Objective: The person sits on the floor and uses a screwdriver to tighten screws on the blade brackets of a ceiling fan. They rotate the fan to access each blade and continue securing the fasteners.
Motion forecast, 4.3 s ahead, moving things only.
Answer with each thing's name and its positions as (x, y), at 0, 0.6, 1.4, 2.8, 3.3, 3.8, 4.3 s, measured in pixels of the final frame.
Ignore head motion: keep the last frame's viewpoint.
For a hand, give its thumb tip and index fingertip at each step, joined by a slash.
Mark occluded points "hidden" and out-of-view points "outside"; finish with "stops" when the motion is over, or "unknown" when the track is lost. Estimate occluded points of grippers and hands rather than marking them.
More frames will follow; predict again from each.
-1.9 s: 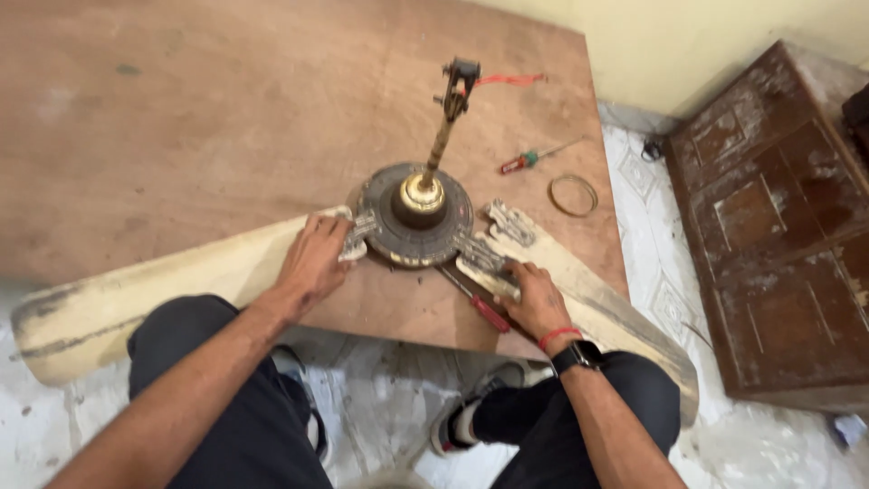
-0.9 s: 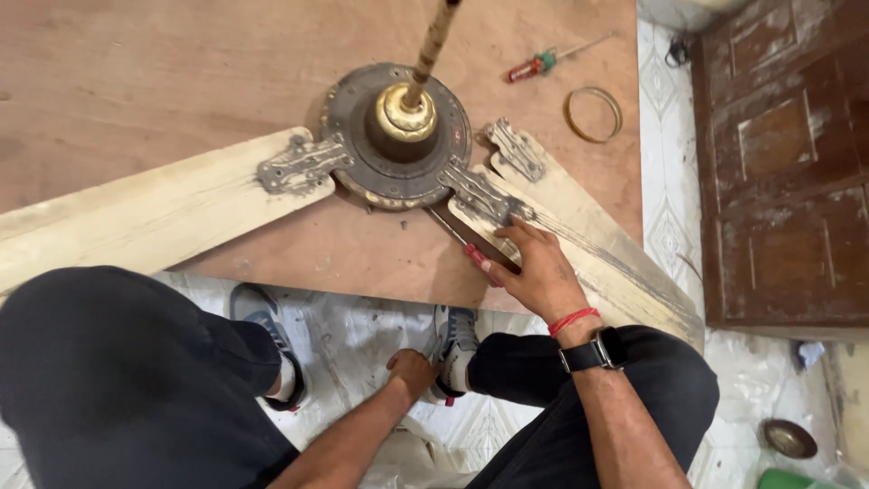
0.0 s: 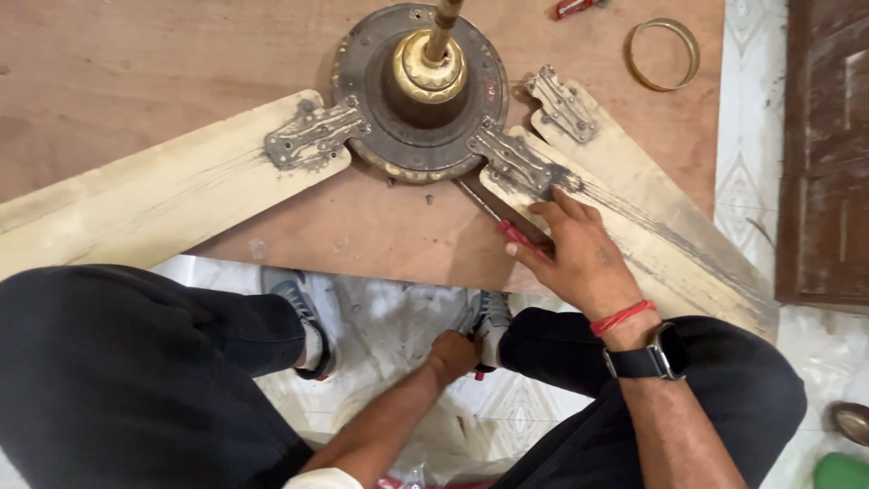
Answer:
red-handled flat screwdriver: (505, 227) (505, 227) (505, 227) (482, 239) (483, 230) (599, 131) (604, 50)
left hand: (466, 354)/(476, 342) (360, 332)/(345, 334) (390, 300)/(367, 307) (390, 280)/(382, 256) (395, 245)/(391, 220) (436, 107)/(410, 42) (416, 96)/outside
right hand: (512, 249)/(533, 206) (506, 254)/(527, 212) (510, 240)/(531, 204) (503, 247)/(499, 237) (489, 248)/(500, 246) (664, 98)/(640, 110) (569, 50)/(587, 41)

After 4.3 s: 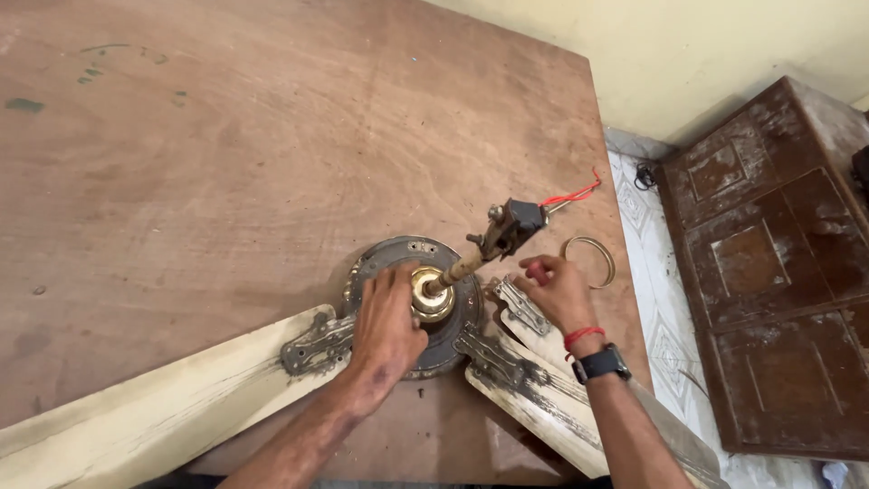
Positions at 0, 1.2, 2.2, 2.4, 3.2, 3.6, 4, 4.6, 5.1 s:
cream fan blade with metal bracket: (611, 378) (629, 250) (446, 160) (445, 169) (445, 169) (445, 169) (445, 169) (445, 169) (456, 178)
red-handled flat screwdriver: (540, 274) (637, 212) (455, 243) (478, 237) (460, 421) (449, 423) (417, 407) (503, 274) (487, 267)
left hand: (412, 330)/(412, 263) (424, 293)/(433, 270) (420, 279)/(408, 257) (416, 280)/(406, 254) (411, 273)/(406, 249) (415, 279)/(410, 258) (415, 296)/(415, 260) (402, 283)/(403, 256) (409, 287)/(400, 262)
right hand: (517, 279)/(527, 269) (608, 218)/(622, 173) (454, 247)/(417, 225) (475, 250)/(456, 228) (414, 411)/(409, 403) (406, 410)/(404, 402) (399, 416)/(404, 398) (482, 263)/(478, 263) (459, 255)/(462, 258)

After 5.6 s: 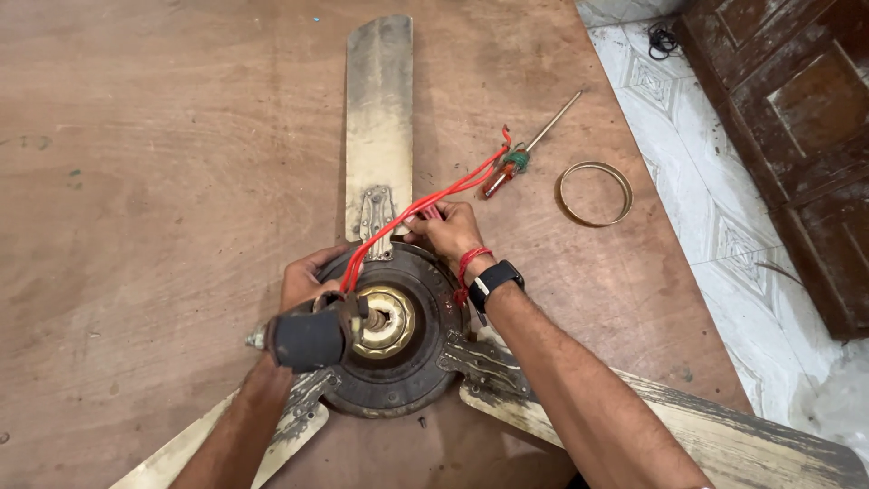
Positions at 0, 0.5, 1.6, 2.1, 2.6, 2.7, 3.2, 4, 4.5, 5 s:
cream fan blade with metal bracket: (379, 132) (373, 135) (370, 134) (368, 134) (371, 135) (369, 134) (367, 135) (357, 112) stops
red-handled flat screwdriver: (440, 230) (440, 232) (437, 230) (435, 229) (436, 230) (437, 231) (437, 232) (440, 211) (428, 232) (439, 238)
left hand: (351, 278)/(349, 247) (356, 265)/(350, 248) (361, 261)/(351, 247) (362, 267)/(351, 244) (351, 260)/(339, 214) (355, 260)/(334, 206) (349, 265)/(354, 197) (348, 267)/(349, 193) (344, 265)/(350, 192) (346, 260)/(350, 192)
right hand: (407, 218)/(407, 216) (412, 223)/(408, 219) (405, 218)/(402, 216) (404, 219)/(402, 217) (404, 219)/(402, 218) (404, 220)/(402, 218) (406, 224)/(403, 220) (411, 201)/(408, 193) (384, 238)/(386, 227) (391, 243)/(396, 232)

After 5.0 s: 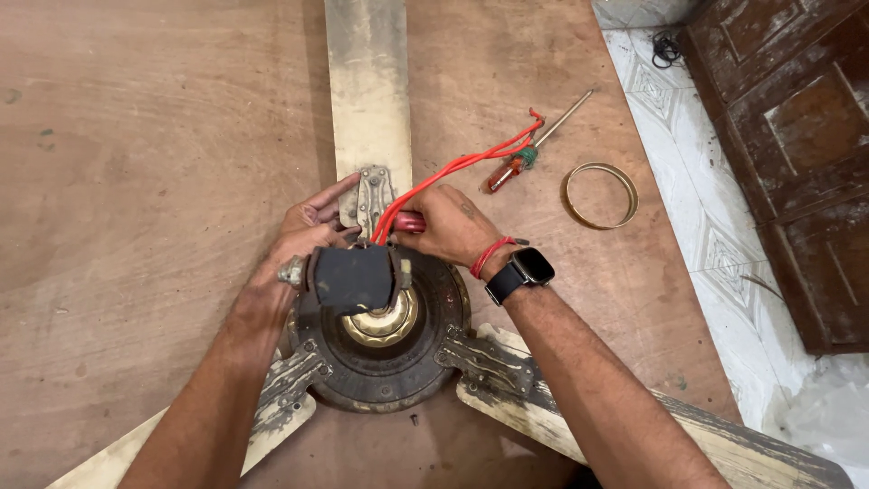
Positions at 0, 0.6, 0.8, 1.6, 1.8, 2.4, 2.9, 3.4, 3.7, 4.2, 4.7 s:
red-handled flat screwdriver: (451, 231) (455, 227) (455, 228) (455, 227) (456, 226) (457, 228) (456, 229) (456, 229) (456, 228) (457, 228) (429, 208)
left hand: (348, 247)/(357, 175) (346, 247)/(358, 176) (347, 245)/(360, 176) (356, 235)/(362, 174) (357, 233)/(361, 174) (346, 235)/(361, 173) (344, 235)/(360, 173) (346, 232)/(359, 175) (344, 235)/(363, 174) (346, 226)/(359, 174) (349, 229)/(361, 173)
right hand: (401, 232)/(407, 221) (410, 237)/(417, 229) (408, 239)/(419, 231) (409, 239)/(420, 231) (403, 239)/(411, 230) (408, 241)/(417, 233) (398, 242)/(393, 227) (401, 239)/(393, 223) (403, 241)/(391, 227) (410, 239)/(404, 227) (400, 219)/(405, 203)

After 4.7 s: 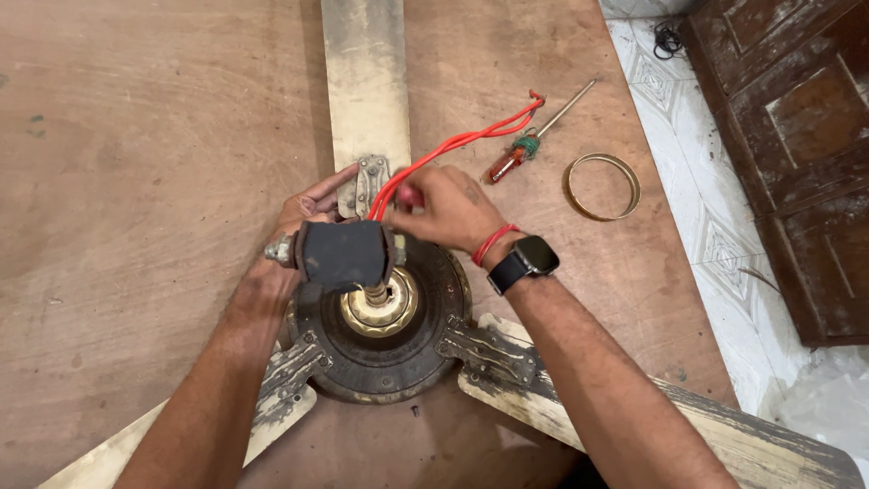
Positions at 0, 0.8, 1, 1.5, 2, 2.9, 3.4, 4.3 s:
cream fan blade with metal bracket: (367, 90) (362, 78) (362, 78) (363, 76) (364, 65) (343, 69) (352, 74) (343, 74)
red-handled flat screwdriver: (424, 201) (387, 156) (385, 157) (389, 158) (382, 153) (358, 201) (337, 216) (333, 218)
left hand: (343, 223)/(355, 167) (351, 205)/(354, 165) (348, 203)/(353, 165) (349, 200)/(354, 164) (358, 208)/(360, 155) (362, 210)/(365, 151) (367, 196)/(373, 153) (372, 212)/(369, 155)
right hand: (394, 213)/(400, 197) (356, 139)/(361, 122) (349, 142)/(359, 129) (350, 143)/(360, 115) (364, 156)/(356, 94) (367, 182)/(381, 130) (342, 196)/(355, 144) (338, 200)/(348, 148)

